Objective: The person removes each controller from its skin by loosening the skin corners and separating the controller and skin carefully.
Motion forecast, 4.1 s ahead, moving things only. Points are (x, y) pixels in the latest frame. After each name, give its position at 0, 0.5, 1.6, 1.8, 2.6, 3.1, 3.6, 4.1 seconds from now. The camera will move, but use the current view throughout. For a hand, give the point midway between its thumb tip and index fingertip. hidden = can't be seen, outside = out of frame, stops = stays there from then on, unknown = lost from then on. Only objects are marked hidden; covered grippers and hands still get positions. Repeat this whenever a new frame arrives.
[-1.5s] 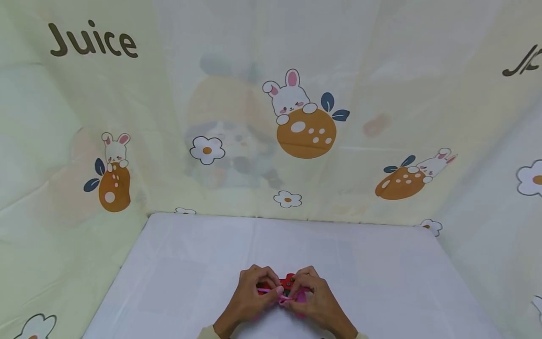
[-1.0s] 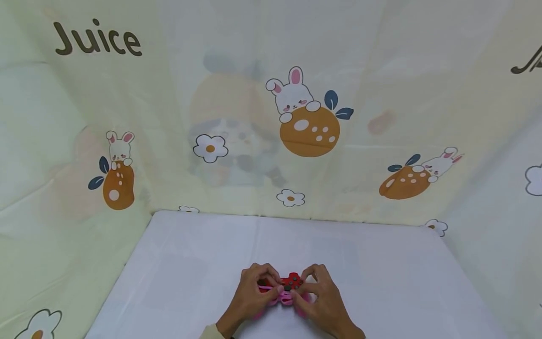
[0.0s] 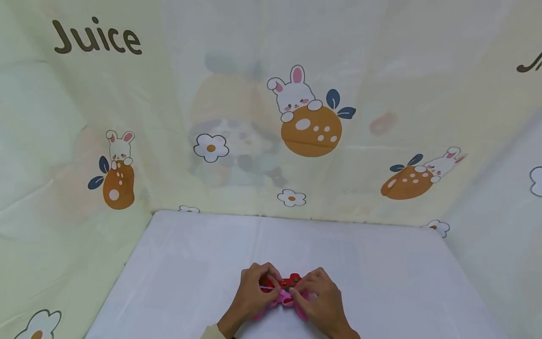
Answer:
red game controller: (282, 284) (278, 285) (273, 285) (272, 285) (273, 288) stops
pink silicone controller skin: (283, 298) (280, 297) (276, 296) (276, 296) (274, 300) (271, 304) stops
left hand: (289, 280) (284, 280) (279, 281) (280, 284) (280, 288) (280, 296) (280, 298) (277, 301)
right hand: (301, 288) (291, 287) (287, 290) (286, 288) (284, 293) (285, 298) (286, 302) (285, 305)

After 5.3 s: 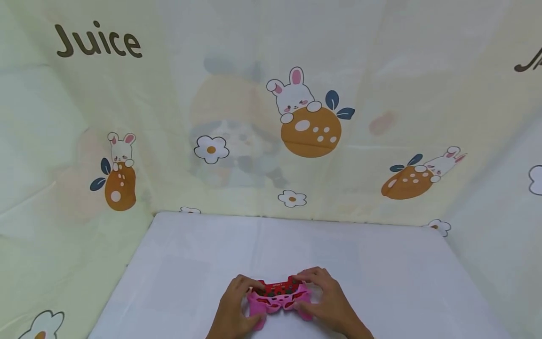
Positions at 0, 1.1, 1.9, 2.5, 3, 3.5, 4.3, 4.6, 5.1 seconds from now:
red game controller: (279, 289) (279, 288) (279, 287) (276, 287) (276, 287) (276, 286) (276, 282) (275, 280) (281, 269)
pink silicone controller skin: (279, 301) (280, 303) (280, 298) (277, 295) (277, 295) (277, 296) (277, 292) stops
left hand: (274, 296) (269, 299) (268, 296) (266, 291) (265, 290) (265, 290) (264, 284) (264, 283) (264, 277)
right hand: (300, 287) (313, 299) (311, 298) (311, 296) (312, 298) (311, 299) (311, 297) (310, 296) (303, 294)

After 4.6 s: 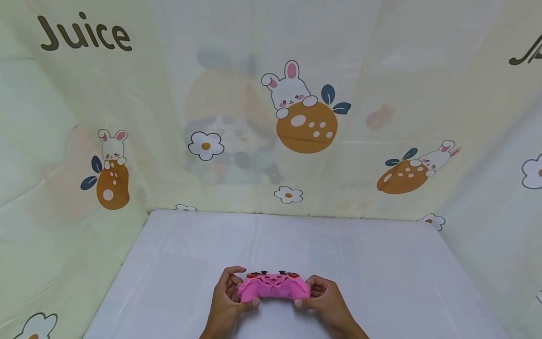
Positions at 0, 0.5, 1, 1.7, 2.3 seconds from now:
red game controller: (273, 277) (278, 266) stops
pink silicone controller skin: (274, 287) (271, 288) (274, 308) (284, 334) (282, 334)
left hand: (261, 279) (261, 274) (266, 293) (273, 318) (266, 316)
right hand: (308, 291) (300, 289) (307, 307) (323, 330) (292, 308)

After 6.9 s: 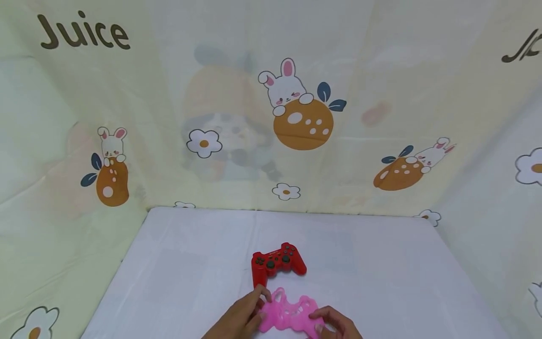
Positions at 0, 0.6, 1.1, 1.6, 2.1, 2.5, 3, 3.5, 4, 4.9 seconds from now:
red game controller: (278, 261) (278, 261) (278, 261) (278, 261) (278, 261) (278, 261) (278, 261) (278, 261) (278, 262) (261, 271)
pink silicone controller skin: (289, 314) (302, 311) (331, 291) (362, 280) stops
left hand: (278, 301) (284, 302) (310, 286) (343, 271) (344, 275) (345, 271) (322, 259) (280, 252) (272, 258) (259, 266)
right hand: (319, 314) (333, 312) (364, 295) (391, 285) (388, 287) (389, 286) (360, 265) (314, 251) (295, 255) (283, 266)

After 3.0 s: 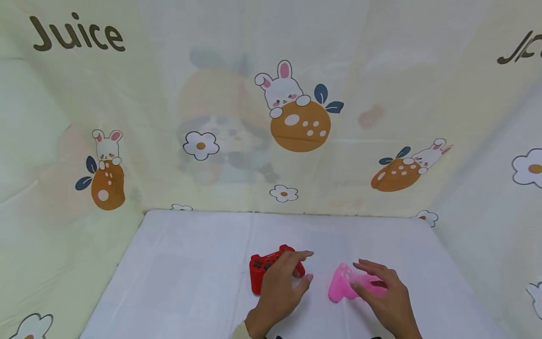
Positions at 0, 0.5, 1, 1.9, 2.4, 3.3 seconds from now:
red game controller: (275, 263) (275, 263) (276, 264) (259, 274) (244, 284) (245, 286)
left hand: (320, 261) (278, 254) (270, 260) (257, 268) (243, 277) (243, 274)
right hand: (359, 267) (312, 253) (293, 257) (281, 268) (270, 277) (272, 278)

